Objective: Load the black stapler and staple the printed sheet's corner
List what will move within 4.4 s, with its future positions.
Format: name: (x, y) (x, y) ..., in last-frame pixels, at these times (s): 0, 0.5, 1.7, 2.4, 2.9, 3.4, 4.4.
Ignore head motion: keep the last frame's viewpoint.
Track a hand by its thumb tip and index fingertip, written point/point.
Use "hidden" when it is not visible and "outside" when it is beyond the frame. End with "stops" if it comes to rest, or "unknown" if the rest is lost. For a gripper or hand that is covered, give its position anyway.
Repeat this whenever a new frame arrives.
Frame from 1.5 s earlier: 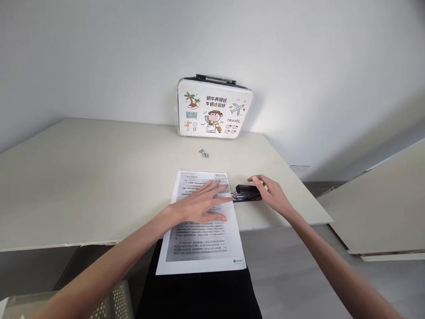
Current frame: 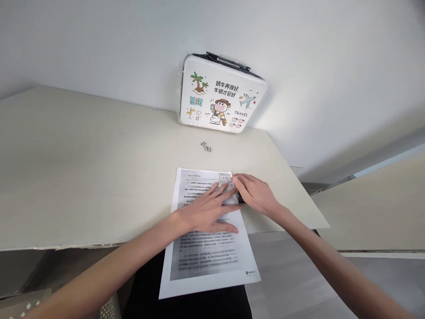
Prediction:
black stapler: (241, 195) (243, 195) (264, 194) (254, 193) (257, 191) stops
printed sheet: (207, 229) (207, 230) (209, 231) (191, 219) (184, 212) stops
left hand: (239, 235)/(247, 208) (239, 235)/(246, 207) (238, 232)/(245, 208) (188, 210)/(195, 188) (170, 200)/(169, 176) (168, 199)/(166, 176) (168, 198)/(165, 177)
right hand: (237, 180)/(232, 185) (241, 177)/(233, 185) (233, 183)/(226, 177) (262, 200)/(261, 192) (264, 197)/(262, 190) stops

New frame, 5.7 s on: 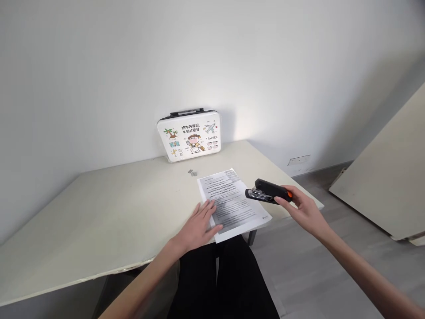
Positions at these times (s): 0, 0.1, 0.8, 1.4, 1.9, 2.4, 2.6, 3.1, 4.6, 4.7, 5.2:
black stapler: (269, 192) (274, 192) (225, 205) (196, 212) (196, 211) (196, 212) (198, 212) (183, 223) (164, 206) (162, 205) (161, 186)
printed sheet: (230, 202) (239, 196) (257, 190) stops
left hand: (220, 228)/(220, 204) (232, 218)/(230, 198) (174, 216)/(179, 206) (165, 228)/(172, 219) (165, 228)/(170, 218) (164, 225)/(167, 218) (161, 220)/(165, 214) (169, 212)/(177, 206) (161, 221)/(162, 226) (161, 220)/(161, 220) (148, 221)/(149, 216)
right hand: (277, 197)/(277, 191) (282, 198)/(282, 191) (232, 207)/(234, 202) (205, 210)/(205, 206) (210, 202)/(208, 205) (201, 214)/(203, 207) (204, 215)/(205, 208) (202, 224)/(186, 229) (181, 206)/(167, 205) (178, 205)/(169, 201) (166, 187)/(167, 181)

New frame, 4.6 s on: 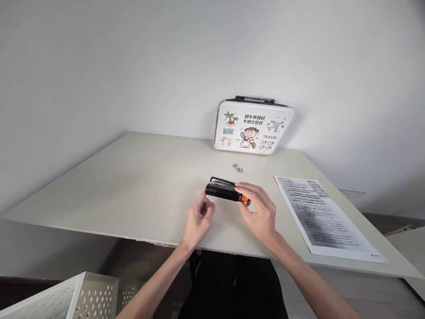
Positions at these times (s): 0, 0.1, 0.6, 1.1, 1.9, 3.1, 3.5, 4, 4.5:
black stapler: (226, 191) (225, 188) (208, 165) (215, 157) stops
strip of staples: (203, 207) (201, 206) (199, 209) (206, 198) hidden (350, 199) stops
left hand: (214, 204)/(213, 209) (214, 203)/(213, 203) (196, 198)/(198, 193) (205, 186)/(211, 179) (275, 206)/(272, 208) (235, 205)/(229, 205) (233, 203)/(230, 196) (222, 175)/(218, 166) (221, 171)/(216, 163)
right hand: (243, 197)/(234, 191) (239, 195)/(234, 187) (213, 168)/(215, 162) (223, 174)/(221, 170) (340, 195)/(334, 195) (293, 221)/(286, 224) (291, 221)/(286, 225) (291, 221)/(284, 224) (304, 218)/(296, 220)

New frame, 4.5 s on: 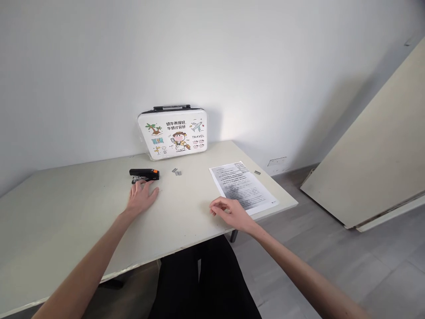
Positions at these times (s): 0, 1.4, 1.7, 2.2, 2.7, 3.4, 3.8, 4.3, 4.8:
printed sheet: (241, 187) (232, 194) (212, 209) (156, 237) (144, 225) stops
left hand: (158, 188)/(153, 181) (126, 224)/(129, 210) (125, 225)/(129, 210) (127, 225)/(126, 209) (128, 225)/(122, 210) (125, 223)/(120, 210) (122, 221)/(118, 211) (121, 222)/(118, 211) (140, 185)/(140, 175)
right hand: (213, 206)/(211, 209) (237, 203)/(238, 189) (218, 218)/(218, 201) (159, 244)/(163, 225) (147, 230)/(151, 218) (222, 210)/(216, 206) (222, 208)/(218, 205) stops

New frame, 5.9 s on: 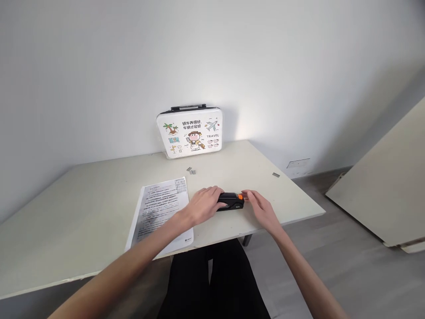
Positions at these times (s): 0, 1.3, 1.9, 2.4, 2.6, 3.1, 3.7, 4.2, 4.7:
strip of staples: (189, 168) (189, 168) (189, 170) (189, 172) (189, 172) (190, 168) (197, 177) (203, 186) (207, 206)
left hand: (226, 203)/(223, 198) (209, 214)/(206, 213) (186, 175)/(190, 171) unknown

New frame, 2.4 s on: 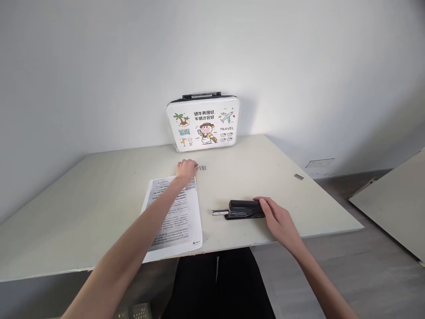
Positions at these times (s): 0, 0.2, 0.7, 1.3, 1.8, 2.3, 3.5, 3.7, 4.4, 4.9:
strip of staples: (198, 166) (198, 166) (200, 163) (207, 174) (215, 185) (218, 208) (220, 210) (220, 211) hidden hidden
right hand: (263, 201)/(253, 200) (262, 200)/(253, 200) (262, 202)/(254, 201) (262, 201)/(253, 201) (263, 201)/(253, 201) (264, 200)/(254, 200) (264, 200)/(255, 202) (264, 200)/(255, 202) (261, 203)/(253, 201) (254, 208)/(250, 203)

